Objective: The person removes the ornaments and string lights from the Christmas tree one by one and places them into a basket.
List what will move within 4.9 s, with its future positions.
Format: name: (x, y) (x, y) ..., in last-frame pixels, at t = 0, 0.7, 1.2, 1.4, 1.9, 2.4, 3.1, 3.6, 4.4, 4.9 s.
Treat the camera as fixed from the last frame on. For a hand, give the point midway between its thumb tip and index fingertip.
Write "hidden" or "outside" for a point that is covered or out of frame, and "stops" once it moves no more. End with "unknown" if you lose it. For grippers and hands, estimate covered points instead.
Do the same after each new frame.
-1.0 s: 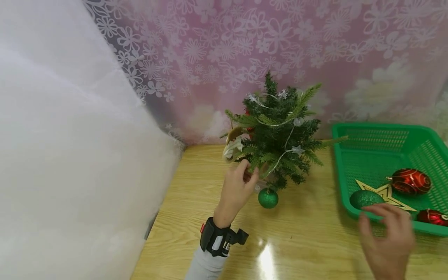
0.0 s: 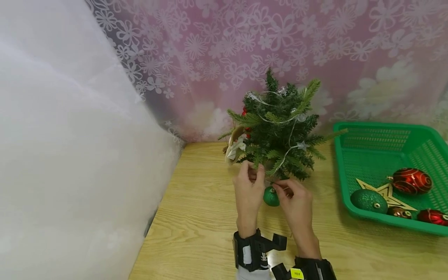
round green glitter ball ornament: (272, 196) (274, 190) (275, 189) (274, 193) (278, 201) (290, 214) (339, 209) (370, 203) (415, 206) (401, 206)
left hand: (265, 165) (269, 162) (268, 163) (269, 164) (267, 166) (272, 171) (270, 174) (271, 175) (272, 176) (274, 178)
right hand: (278, 185) (283, 173) (284, 173) (280, 176) (283, 183) (296, 201) (357, 201) (399, 207) (398, 210) (391, 212)

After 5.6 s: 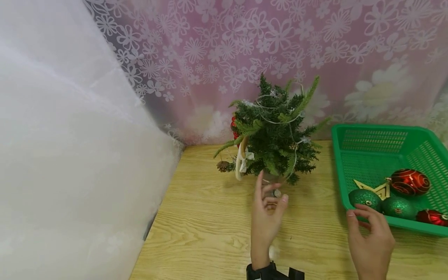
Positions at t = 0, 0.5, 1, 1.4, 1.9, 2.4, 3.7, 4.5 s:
pine cone ornament: (223, 166) (223, 166) (229, 172) (233, 177) (237, 183) (247, 199) (269, 210) (271, 205)
left hand: (276, 182) (221, 167) (223, 153) (226, 159) (234, 172) (247, 188) (271, 196) (267, 189)
right hand: (354, 210) (350, 212) (334, 207) (311, 211) (301, 215) (289, 217) (273, 199) (280, 194)

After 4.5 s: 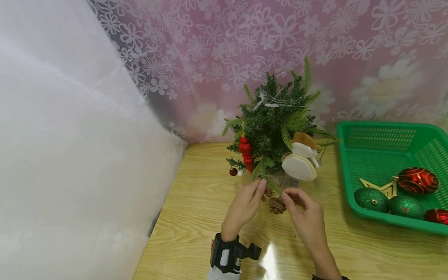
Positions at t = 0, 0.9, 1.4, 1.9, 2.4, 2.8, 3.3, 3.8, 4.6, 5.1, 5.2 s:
pine cone ornament: (277, 205) (293, 205) (330, 199) (364, 191) (379, 185) (384, 183) (377, 180) (376, 183) hidden hidden hidden
left hand: (271, 188) (270, 188) (270, 189) (269, 190) (268, 191) (268, 191) (268, 192) (269, 192) (268, 176) (270, 180) (270, 180)
right hand: (285, 193) (299, 188) (339, 183) (385, 183) (391, 187) (385, 188) (383, 187) (381, 187) (338, 132) (305, 128) (304, 132)

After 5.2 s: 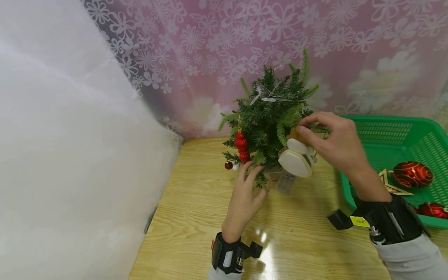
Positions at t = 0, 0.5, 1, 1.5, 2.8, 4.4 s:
white snowman ornament: (297, 154) (301, 152) (316, 149) (311, 145) (339, 154) hidden
right hand: (302, 127) (307, 122) (310, 107) (305, 99) (356, 118) unknown

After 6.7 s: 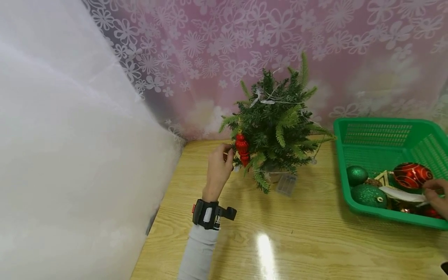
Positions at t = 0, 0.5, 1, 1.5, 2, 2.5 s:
red ribbed finial ornament: (242, 149) (242, 149) (242, 149) (274, 165) (274, 164) (274, 160)
left hand: (237, 149) (241, 154) (255, 167) (270, 177) stops

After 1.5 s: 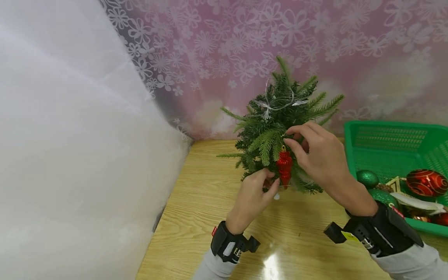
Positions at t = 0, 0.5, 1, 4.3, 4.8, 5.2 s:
red ribbed finial ornament: (284, 167) (284, 166) (284, 162) (420, 183) (414, 187) (407, 190)
left hand: (279, 179) (281, 181) (280, 181) (270, 181) (268, 177) (269, 176)
right hand: (288, 139) (287, 131) (285, 125) (436, 167) unknown

